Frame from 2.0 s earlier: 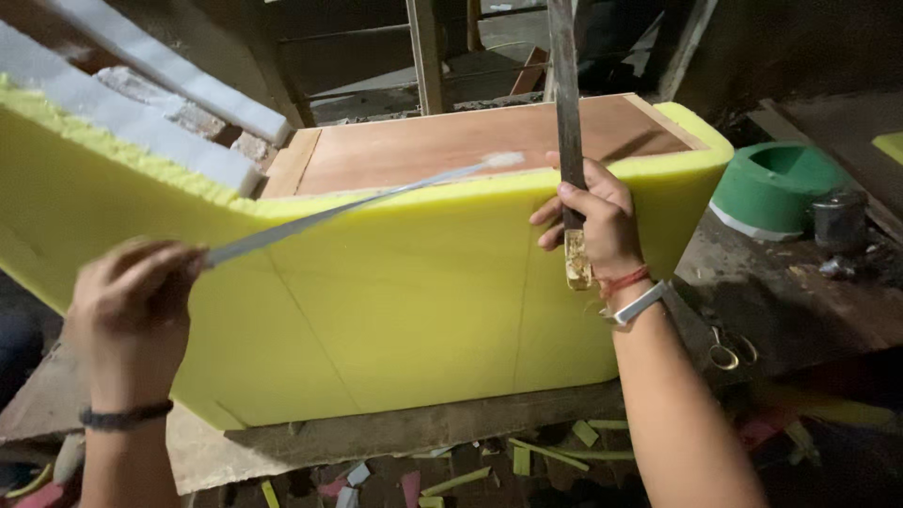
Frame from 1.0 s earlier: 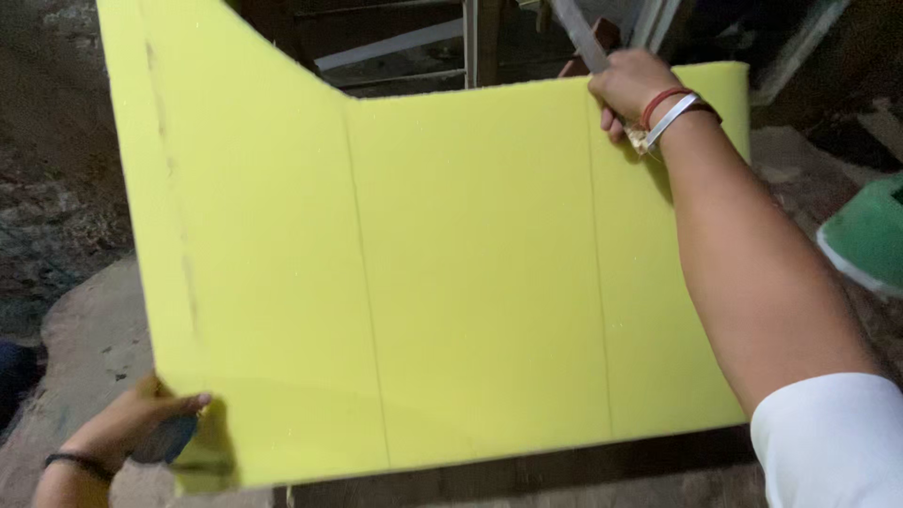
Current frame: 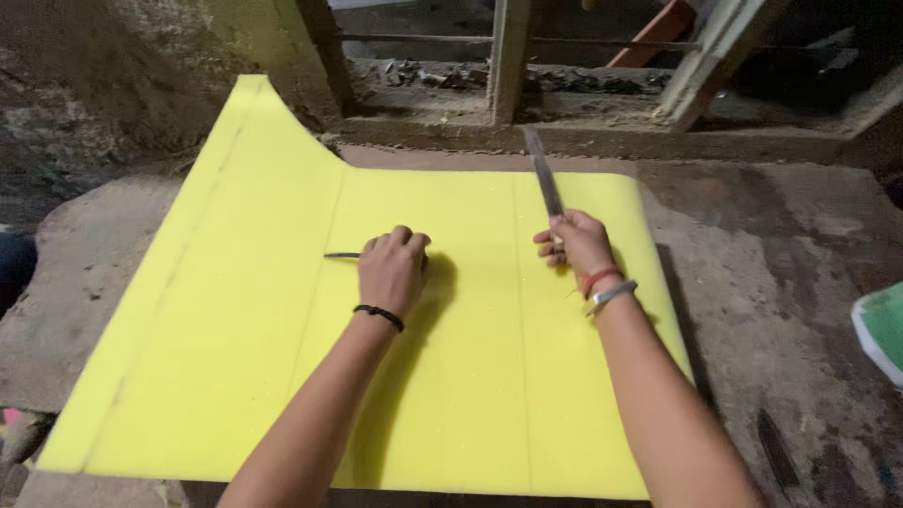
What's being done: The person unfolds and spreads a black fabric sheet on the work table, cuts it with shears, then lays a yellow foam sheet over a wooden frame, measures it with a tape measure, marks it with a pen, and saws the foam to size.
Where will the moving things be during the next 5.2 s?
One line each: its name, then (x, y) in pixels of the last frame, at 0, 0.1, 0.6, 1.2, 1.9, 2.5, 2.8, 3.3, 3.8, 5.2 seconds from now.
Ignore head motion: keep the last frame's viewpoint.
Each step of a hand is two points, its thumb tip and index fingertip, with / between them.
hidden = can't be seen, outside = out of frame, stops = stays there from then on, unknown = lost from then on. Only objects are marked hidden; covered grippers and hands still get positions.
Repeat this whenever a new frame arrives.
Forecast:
long saw blade knife: (547, 186) (544, 201) (518, 229) (533, 209) (527, 212) (533, 274) (539, 308) (567, 461) outside (360, 216)
tape measure: (406, 257) (416, 261) (421, 265) (426, 265) (427, 268) (431, 268) (433, 269) (434, 272) (409, 286) (275, 285)
left hand: (417, 260)/(421, 256) (430, 258)/(430, 255) (436, 263)/(431, 260) (443, 262)/(439, 260) (443, 264)/(439, 263) (450, 263)/(444, 263) (451, 262)/(446, 263) (450, 264)/(445, 264) (426, 281)/(431, 266) (302, 284)/(305, 277)
right hand: (552, 218)/(545, 216) (560, 233)/(551, 233) (551, 322)/(550, 304) (536, 254)/(547, 221) (529, 254)/(534, 226) (542, 331)/(547, 297) (547, 377)/(553, 337) outside/(577, 494) outside (362, 256)/(374, 230)

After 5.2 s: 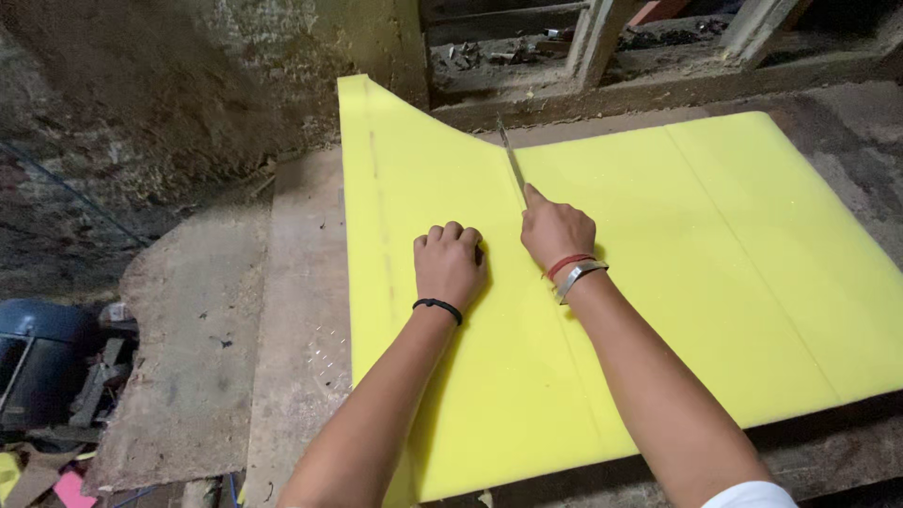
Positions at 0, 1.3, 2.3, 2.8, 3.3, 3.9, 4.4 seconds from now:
long saw blade knife: (518, 176) (539, 235) outside (862, 342) (796, 242) (778, 237) (806, 221)
tape measure: (466, 253) (473, 252) (465, 250) (431, 242) stops
rectangular yellow foam piece: hidden hidden (656, 291) (656, 291) (623, 257) (572, 63) (670, 106)
left hand: (476, 251)/(475, 244) (483, 247)/(478, 242) (476, 246)/(469, 239) (699, 459)/(673, 362) (611, 341)/(609, 330) (528, 0)/(489, 22) unknown
right hand: (528, 215)/(530, 189) (553, 281)/(551, 251) outside (852, 455)/(884, 421) (807, 293)/(795, 272) (786, 279)/(773, 260) (809, 277)/(802, 257)

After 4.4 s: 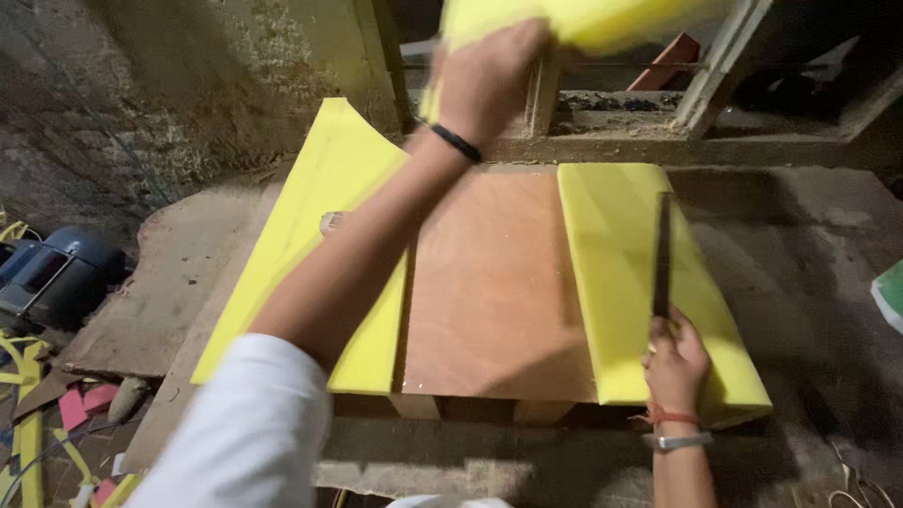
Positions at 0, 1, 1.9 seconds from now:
long saw blade knife: (662, 271) (641, 309) (591, 309)
rectangular yellow foam piece: (558, 157) (711, 228) (711, 228)
right hand: (655, 321)/(661, 305) (647, 380)/(658, 359) (607, 371)/(617, 350)

